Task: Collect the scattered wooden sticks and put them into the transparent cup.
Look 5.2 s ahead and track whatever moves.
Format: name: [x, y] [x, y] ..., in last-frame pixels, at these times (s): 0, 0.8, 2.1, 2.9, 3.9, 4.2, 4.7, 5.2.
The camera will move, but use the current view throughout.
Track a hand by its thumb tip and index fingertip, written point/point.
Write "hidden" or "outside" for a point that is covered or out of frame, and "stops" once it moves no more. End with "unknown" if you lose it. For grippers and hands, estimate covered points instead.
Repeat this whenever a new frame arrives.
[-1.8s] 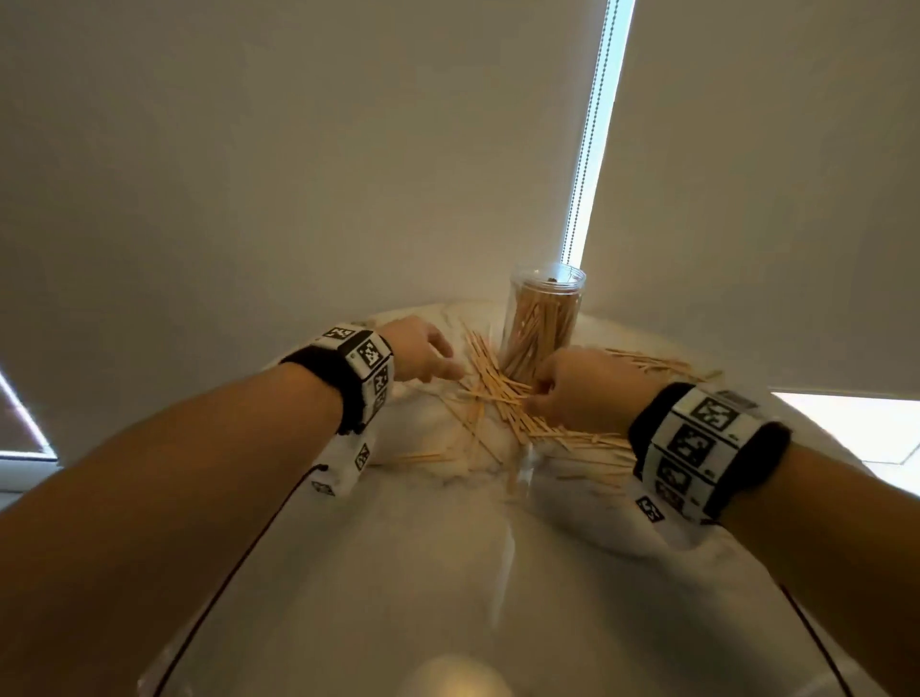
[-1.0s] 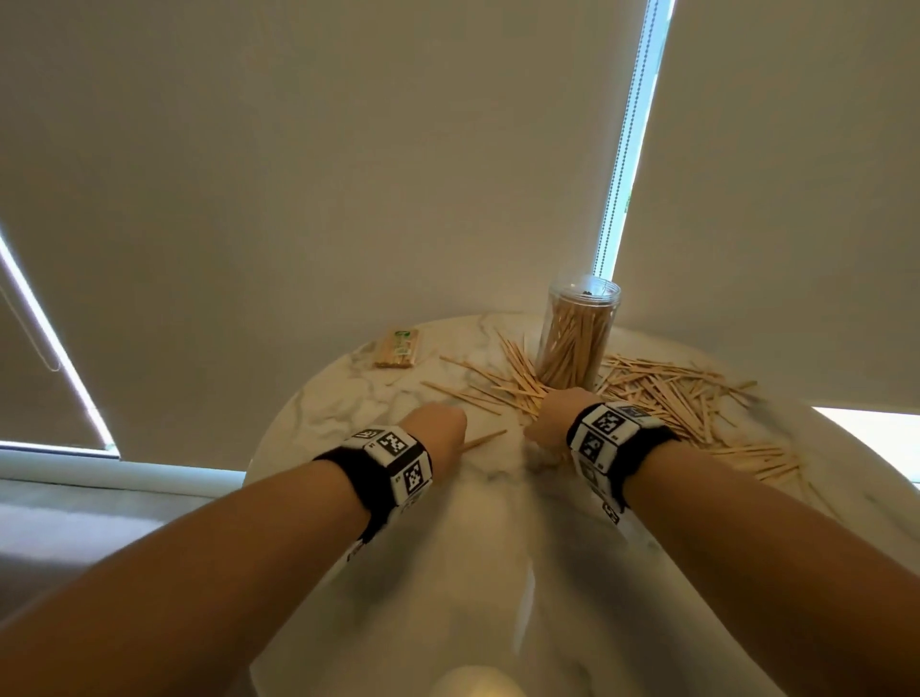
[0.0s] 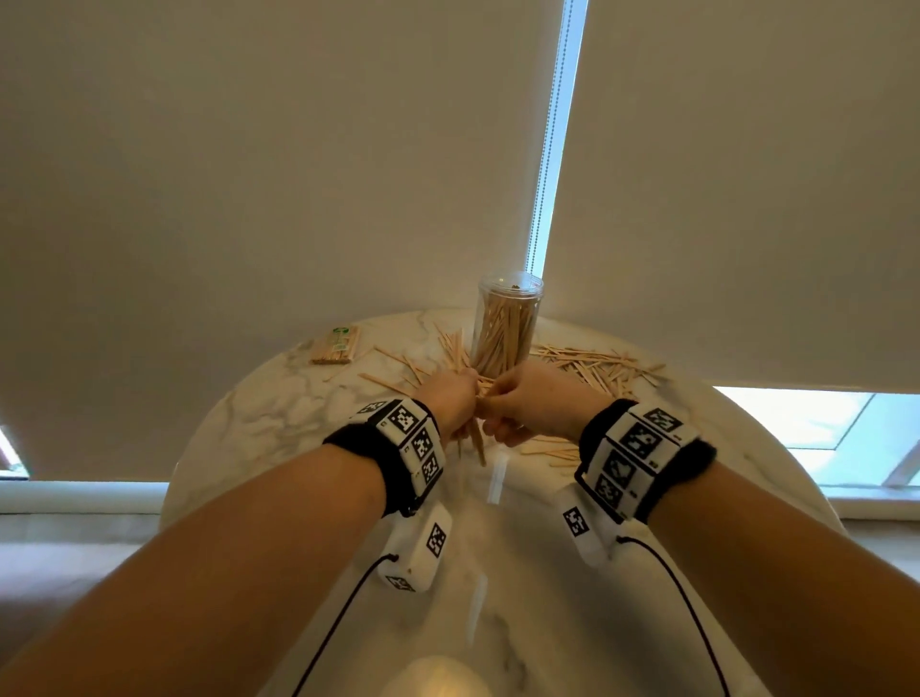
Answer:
bundle of wooden sticks: [473, 424] [486, 417] [472, 384] [442, 307] [518, 345] [521, 354] [527, 324] [507, 310]
left hand: [472, 370]/[486, 401] [497, 397]/[508, 418] [484, 346]/[498, 373] [448, 276]/[461, 308] [542, 362]/[530, 332] [546, 371]/[520, 267] [469, 238]/[466, 253] [477, 244]/[501, 287]
right hand: [474, 405]/[482, 419] [585, 445]/[582, 425] [475, 381]/[472, 390] [456, 371]/[467, 365] [523, 298]/[517, 330] [511, 317]/[530, 354] [574, 286]/[578, 333] [542, 270]/[542, 327]

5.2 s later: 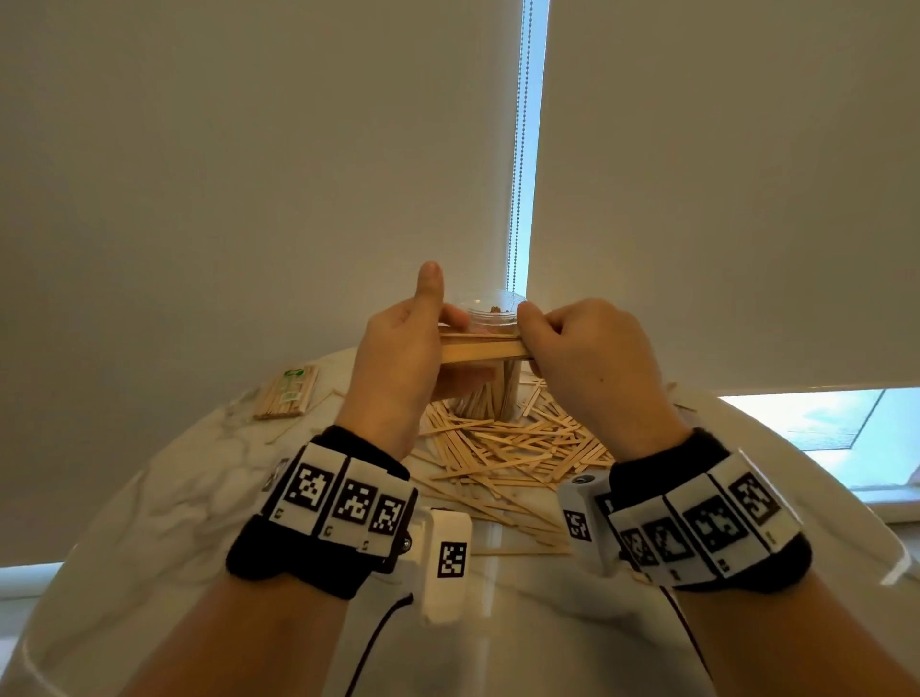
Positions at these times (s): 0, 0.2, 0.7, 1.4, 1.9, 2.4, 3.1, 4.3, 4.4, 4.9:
bundle of wooden sticks: [483, 348] [498, 347] [574, 329] [494, 328] [494, 348] hidden hidden hidden hidden hidden
left hand: [434, 264]/[473, 317] [484, 295]/[479, 337] [489, 281]/[451, 302] [507, 354]/[464, 318] [505, 354]/[460, 316] [505, 352]/[460, 317] [494, 409]/[440, 364] [547, 519]/[467, 477] [523, 494]/[436, 451] [450, 513]/[432, 499]
right hand: [525, 292]/[531, 366] [519, 287]/[524, 361] [610, 295]/[607, 348] [477, 291]/[505, 292] [487, 303]/[487, 307] [495, 309]/[485, 306] [575, 457]/[582, 461] [647, 593]/[655, 577] [646, 590]/[651, 575] [635, 582]/[637, 570]

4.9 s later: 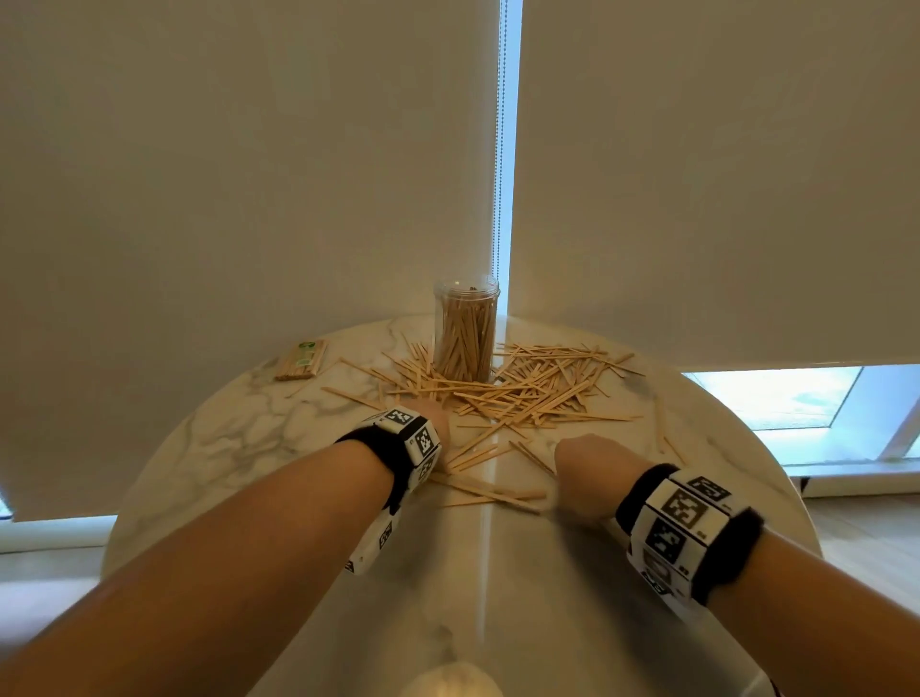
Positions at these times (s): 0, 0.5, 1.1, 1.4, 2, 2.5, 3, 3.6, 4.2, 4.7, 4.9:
bundle of wooden sticks: hidden [429, 393] [449, 395] [449, 398] [470, 417] hidden hidden [361, 377] [354, 397] [429, 349] [426, 355]
left hand: [430, 448]/[417, 439] [412, 411]/[405, 424] [457, 397]/[471, 414] [453, 407]/[464, 430] [496, 416]/[502, 431] [384, 446]/[361, 434] [377, 400]/[368, 420] [367, 371]/[366, 395] [371, 340]/[384, 390] [455, 383]/[439, 358] [447, 382]/[462, 357]
right hand: [560, 487]/[566, 483] [513, 409]/[509, 407] [447, 416]/[464, 399] [459, 384]/[470, 400] [465, 368]/[450, 391] [475, 504]/[482, 499] [470, 465]/[438, 427] [456, 455]/[438, 442] [444, 365]/[448, 372] [425, 348]/[419, 352] [422, 360]/[420, 362]

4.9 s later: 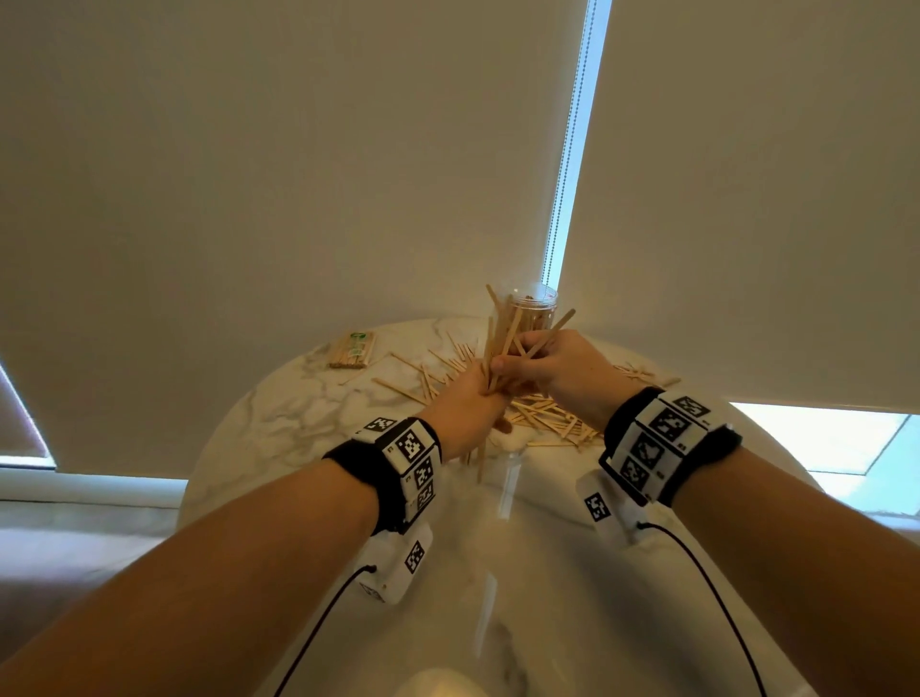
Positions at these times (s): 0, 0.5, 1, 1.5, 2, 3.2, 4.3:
bundle of wooden sticks: [496, 359] [477, 355] [511, 363] [502, 410] [504, 411] [548, 274] hidden
left hand: [513, 387]/[529, 365] [506, 336]/[500, 367] [521, 377]/[517, 402] [528, 440]/[520, 378] [500, 352]/[494, 364] [542, 326]/[483, 278] [531, 330]/[497, 281]
right hand: [494, 363]/[490, 365] [489, 374]/[481, 385] [544, 282]/[532, 301] [489, 366]/[521, 401] [550, 368]/[566, 413] [557, 245]/[582, 263] [506, 289]/[505, 298]

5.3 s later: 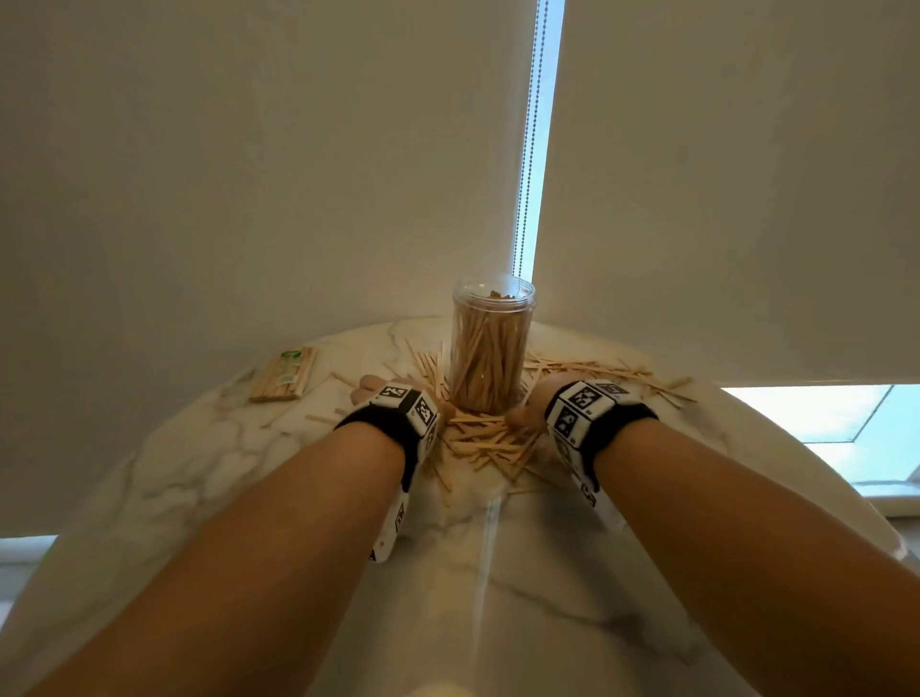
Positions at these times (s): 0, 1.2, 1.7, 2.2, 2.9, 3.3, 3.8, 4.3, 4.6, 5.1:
bundle of wooden sticks: hidden [561, 527] [594, 538] [574, 513] [464, 449] [401, 402] [407, 385] [405, 361] [416, 333] [410, 316]
left hand: [449, 412]/[413, 411] [453, 481]/[413, 461] [465, 537]/[429, 496] [435, 482]/[420, 474] [512, 360]/[482, 394] [396, 340]/[414, 372] [419, 320]/[421, 347] [417, 296]/[426, 326] [450, 306]/[453, 329] [448, 287]/[453, 355]
right hand: [514, 410]/[539, 406] [552, 491]/[574, 479] [588, 499]/[596, 516] [564, 489]/[574, 503] [474, 456]/[466, 444] [452, 469]/[453, 451] [451, 428]/[447, 425] [450, 405]/[463, 347] [428, 445]/[434, 435] [410, 500]/[429, 456]

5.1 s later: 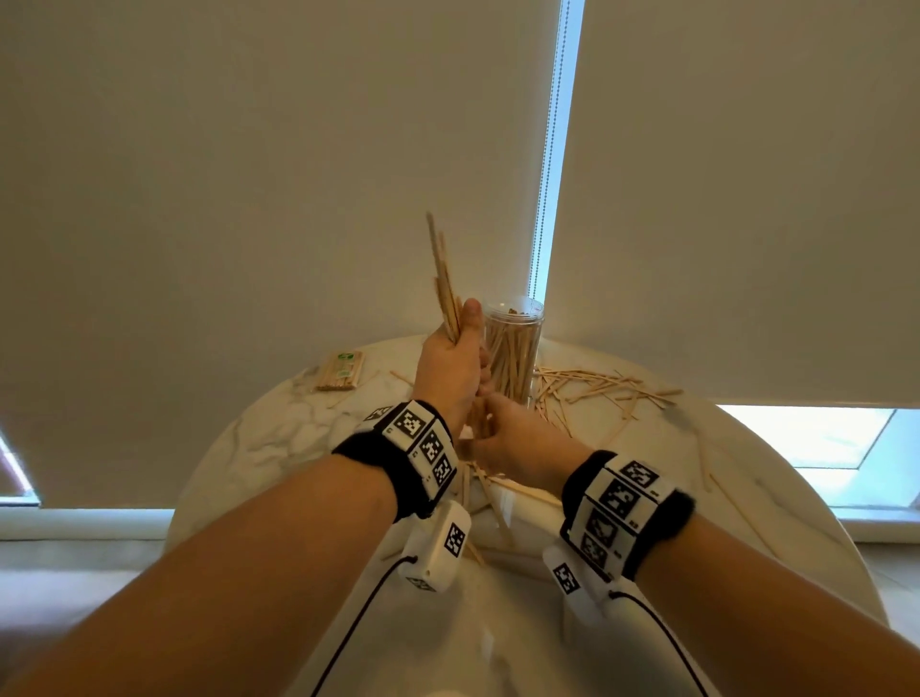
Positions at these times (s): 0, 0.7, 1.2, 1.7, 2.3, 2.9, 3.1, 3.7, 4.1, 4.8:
bundle of wooden sticks: [454, 319] [508, 383] [456, 354] [456, 331] [467, 341] [504, 389] [507, 413] [503, 398] [496, 394] [527, 297]
left hand: [481, 300]/[482, 344] [524, 388]/[514, 405] [476, 280]/[473, 319] [463, 272]/[474, 319] [505, 320]/[516, 357] [490, 332]/[507, 350] [516, 374]/[495, 400] [490, 363]/[484, 390] [468, 340]/[499, 369] [512, 284]/[475, 298]
right hand: [449, 443]/[461, 420] [525, 322]/[510, 358] [455, 448]/[473, 401] [444, 431]/[476, 407] [479, 374]/[491, 386] [508, 398]/[521, 412] [511, 419]/[517, 423] [504, 405]/[520, 403] [505, 396]/[522, 408] [522, 281]/[563, 297]

